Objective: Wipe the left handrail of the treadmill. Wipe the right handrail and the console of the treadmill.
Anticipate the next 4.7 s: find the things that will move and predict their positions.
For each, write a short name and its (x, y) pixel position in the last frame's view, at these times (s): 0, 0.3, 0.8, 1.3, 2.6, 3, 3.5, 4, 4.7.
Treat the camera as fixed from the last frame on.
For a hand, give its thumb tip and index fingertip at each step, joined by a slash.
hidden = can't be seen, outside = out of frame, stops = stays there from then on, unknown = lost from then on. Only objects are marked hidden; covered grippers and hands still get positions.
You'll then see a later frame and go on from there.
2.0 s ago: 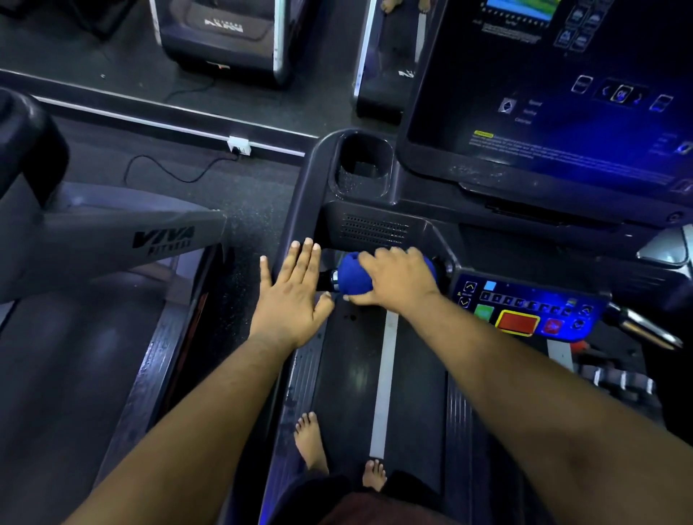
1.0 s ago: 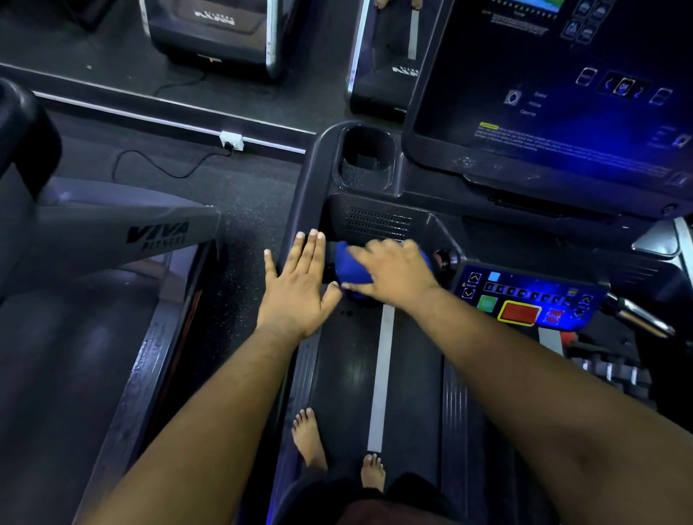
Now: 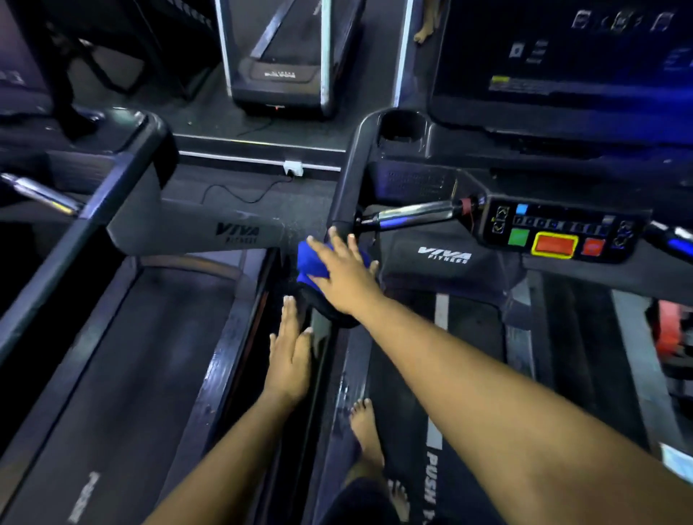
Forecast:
blue cleaning cloth: (325, 273) (312, 345) (308, 373) (274, 466) (370, 458) outside outside (274, 469) (277, 403)
left hand: (306, 336)/(287, 304) (289, 393)/(272, 354) (281, 402)/(265, 356) (263, 494)/(276, 423) (396, 455)/(418, 466) outside outside (299, 371)/(332, 402) (298, 337)/(315, 373)
right hand: (315, 274)/(315, 236) (290, 379)/(293, 336) (288, 394)/(295, 348) (260, 487)/(272, 443) (336, 442)/(425, 436) outside outside (290, 462)/(309, 495) (298, 368)/(278, 428)

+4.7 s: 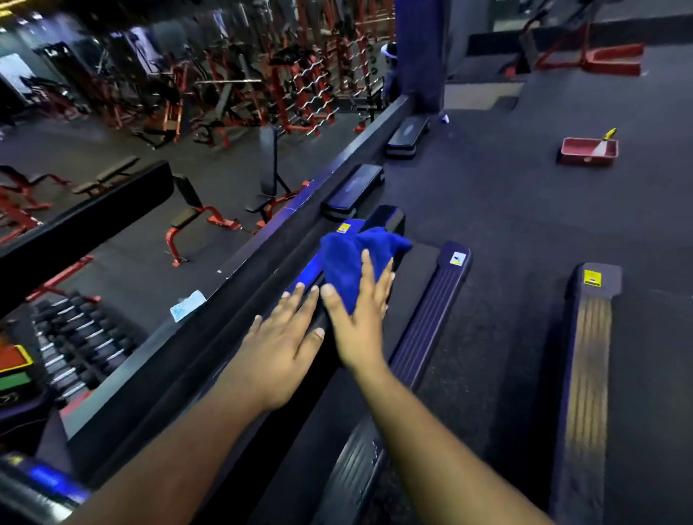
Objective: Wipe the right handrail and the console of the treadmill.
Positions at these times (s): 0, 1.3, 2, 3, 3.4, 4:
blue cleaning cloth: (357, 265) (359, 269) (329, 360) outside outside outside
left hand: (320, 328)/(315, 286) (249, 448)/(238, 359) (255, 447)/(244, 358) outside outside unknown
right hand: (326, 285)/(362, 251) (335, 271)/(353, 247) (308, 370)/(341, 347) outside outside outside

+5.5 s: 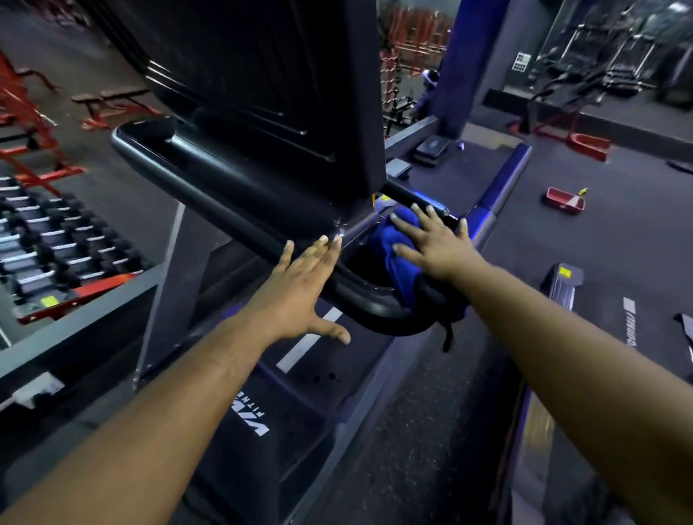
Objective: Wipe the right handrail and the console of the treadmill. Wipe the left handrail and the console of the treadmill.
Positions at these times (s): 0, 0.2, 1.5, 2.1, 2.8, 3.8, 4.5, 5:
blue cleaning cloth: (416, 262) (378, 250) (390, 287) (443, 260) (536, 313) outside outside outside
left hand: (353, 340)/(336, 234) (356, 341)/(335, 233) (355, 337)/(335, 234) (358, 328)/(335, 234) (581, 320)/(524, 252) outside outside outside
right hand: (390, 247)/(394, 216) (353, 247)/(370, 214) (390, 288)/(381, 257) (431, 255)/(448, 234) (535, 345)/(554, 302) outside outside outside

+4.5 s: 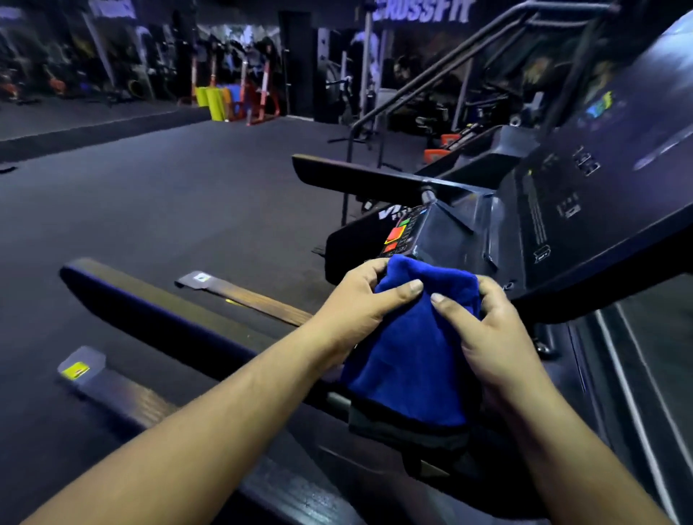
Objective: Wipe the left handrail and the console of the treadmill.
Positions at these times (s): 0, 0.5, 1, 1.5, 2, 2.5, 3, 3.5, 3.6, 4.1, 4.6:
blue cleaning cloth: (417, 346) (353, 342) (300, 383) (298, 363) (294, 360) (286, 356) (243, 332) (172, 296) (119, 270) (91, 258) (81, 277)
left hand: (417, 287)/(416, 275) (338, 316)/(354, 308) (254, 356)/(292, 324) (203, 333)/(249, 305) (204, 331)/(250, 302) (191, 317)/(247, 294) (82, 277)/(140, 259) (58, 257)/(111, 233) (52, 247)/(107, 223) (69, 232)/(102, 212) (85, 250)/(126, 237)
right hand: (434, 299)/(444, 285) (370, 292)/(419, 287) (325, 346)/(333, 351) (292, 334)/(328, 341) (296, 329)/(326, 338) (278, 329)/(310, 338) (243, 307)/(267, 313) (170, 271)/(195, 282) (108, 252)/(145, 259) (79, 247)/(109, 249) (74, 265)/(93, 275)

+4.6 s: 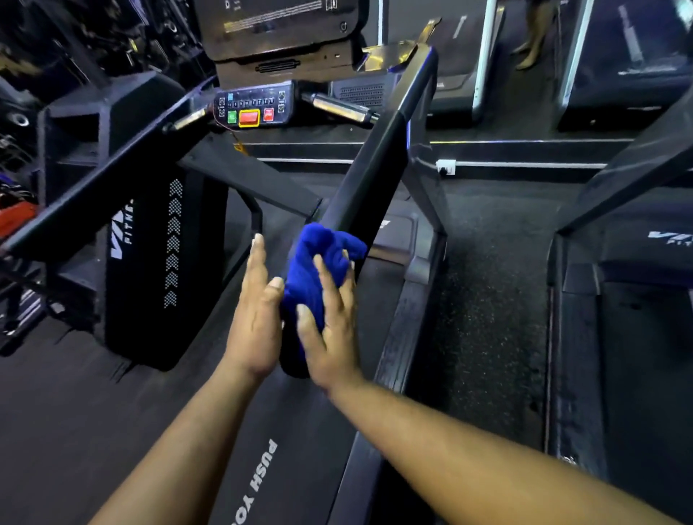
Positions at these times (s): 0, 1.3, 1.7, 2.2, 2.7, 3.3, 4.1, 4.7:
blue cleaning cloth: (318, 276) (334, 201) (340, 201) (361, 168) (380, 192) (380, 199) (326, 215) (340, 194)
left hand: (277, 278)/(260, 236) (307, 257)/(282, 218) (338, 208)/(312, 178) (354, 212)/(326, 182) (357, 213)/(332, 182) (348, 210)/(323, 181) (296, 276)/(270, 229) (310, 282)/(278, 227)
right hand: (293, 304)/(317, 259) (312, 202)/(320, 187) (330, 197)/(327, 179) (346, 182)/(361, 153) (372, 187)/(389, 183) (368, 179)/(385, 177) (307, 237)/(309, 212) (320, 193)/(325, 179)

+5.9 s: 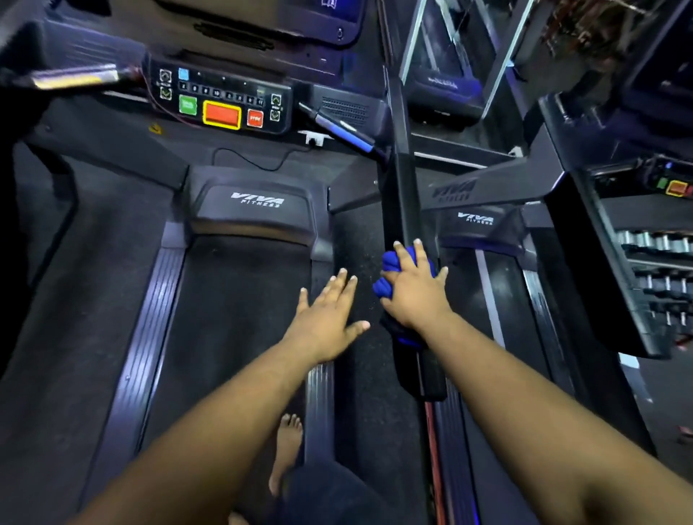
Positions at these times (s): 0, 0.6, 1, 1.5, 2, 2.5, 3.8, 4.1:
blue cleaning cloth: (401, 284) (405, 232) (387, 191) (382, 229) (386, 272) (395, 342) (408, 239) (399, 178)
left hand: (366, 318)/(352, 272) (363, 216)/(370, 173) (343, 176)/(364, 137) (348, 171)/(368, 133) (358, 191)/(385, 154) (375, 241)/(404, 204) (376, 242)/(402, 201) (351, 188)/(374, 150)
right hand: (381, 297)/(381, 271) (384, 256)/(391, 219) (375, 218)/(380, 202) (379, 246)/(381, 230) (384, 285)/(389, 274) (397, 363)/(397, 350) (391, 255)/(420, 222) (385, 194)/(410, 163)

